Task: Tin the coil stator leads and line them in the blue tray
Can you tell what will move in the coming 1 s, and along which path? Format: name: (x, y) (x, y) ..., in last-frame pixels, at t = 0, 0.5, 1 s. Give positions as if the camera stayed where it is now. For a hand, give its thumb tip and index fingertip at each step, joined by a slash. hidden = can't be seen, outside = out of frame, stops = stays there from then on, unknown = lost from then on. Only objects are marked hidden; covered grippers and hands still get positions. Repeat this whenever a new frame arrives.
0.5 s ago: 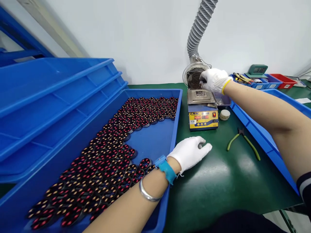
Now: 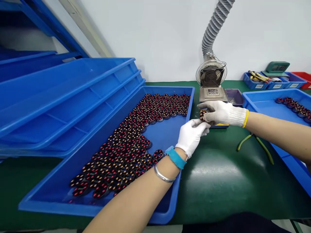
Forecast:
black coil stator with red and copper windings: (204, 115) (218, 86) (218, 85)
left hand: (210, 122)/(208, 123) (215, 124)/(212, 126) (216, 126)/(213, 128)
right hand: (203, 117)/(198, 110) (217, 86)/(217, 82) (218, 89)/(217, 84)

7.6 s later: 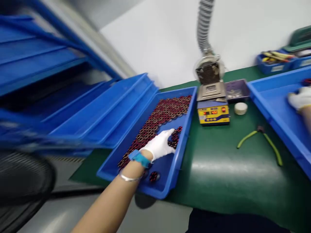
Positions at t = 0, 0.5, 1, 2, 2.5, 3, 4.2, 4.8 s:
black coil stator with red and copper windings: (154, 177) (161, 159) (169, 137) (205, 127) (208, 131) (210, 127) (207, 120) (206, 121)
left hand: (175, 148)/(173, 131) (164, 177)/(161, 168) (168, 129)/(175, 136) (209, 129)/(204, 120) (210, 135)/(206, 121) (208, 134)/(202, 142) (191, 117)/(193, 123) (206, 126)/(206, 132)

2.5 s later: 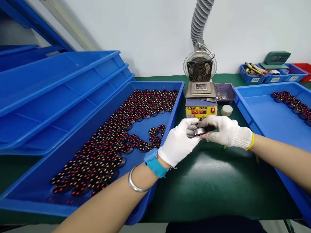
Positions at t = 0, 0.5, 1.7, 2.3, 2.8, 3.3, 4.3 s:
black coil stator with red and copper windings: (200, 131) (203, 128) (201, 120) (200, 121) (206, 73) (201, 81) (190, 113)
left hand: (202, 136)/(199, 121) (202, 136)/(193, 144) (186, 116)/(186, 122) (201, 126)/(198, 133) (209, 143)/(201, 150) (210, 150)/(204, 153) (191, 118)/(191, 117)
right hand: (203, 136)/(198, 127) (206, 129)/(202, 124) (202, 122)/(202, 119) (203, 123)/(202, 119) (205, 75)/(208, 73) (202, 83)/(204, 79) (187, 111)/(190, 113)

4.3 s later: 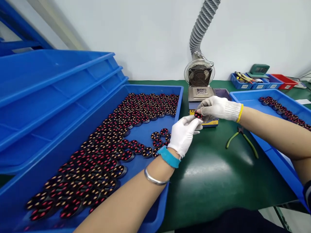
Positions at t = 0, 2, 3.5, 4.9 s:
black coil stator with red and copper windings: (199, 115) (211, 86) (209, 84) hidden
left hand: (201, 119)/(199, 118) (203, 121)/(198, 117) (214, 136)/(207, 145) (170, 124)/(162, 118)
right hand: (196, 113)/(197, 115) (211, 84)/(209, 86) (207, 86)/(208, 83) (270, 107)/(272, 109)

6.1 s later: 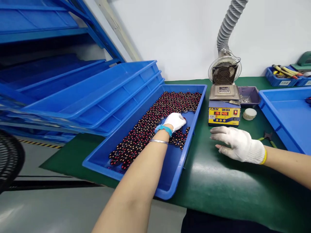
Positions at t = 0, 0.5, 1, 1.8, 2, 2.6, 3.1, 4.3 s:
black coil stator with red and copper windings: hidden (221, 122) (215, 121) (220, 126) (221, 124) (222, 119) (222, 118) (223, 81)
left hand: (185, 121)/(183, 122) (219, 123)/(221, 113) (222, 127)/(218, 113) (217, 130)/(215, 126) (220, 142)/(211, 137) (226, 124)/(216, 129) (206, 105)/(207, 116) (226, 150)/(218, 149)
right hand: (218, 146)/(211, 139) (219, 128)/(215, 116) (223, 130)/(215, 114) (224, 126)/(220, 112) (224, 125)/(220, 112) (223, 122)/(221, 111) (224, 120)/(223, 108) (225, 84)/(222, 78)

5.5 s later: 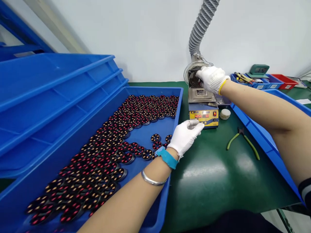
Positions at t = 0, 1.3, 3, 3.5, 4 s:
black coil stator with red and copper windings: (199, 80) (198, 104) (250, 85) hidden hidden
left hand: (205, 124)/(200, 122) (199, 119)/(198, 120) (175, 122)/(166, 116) (169, 136)/(166, 134) (165, 128)/(162, 126)
right hand: (204, 83)/(199, 78) (198, 104)/(196, 102) (250, 85)/(248, 86) unknown

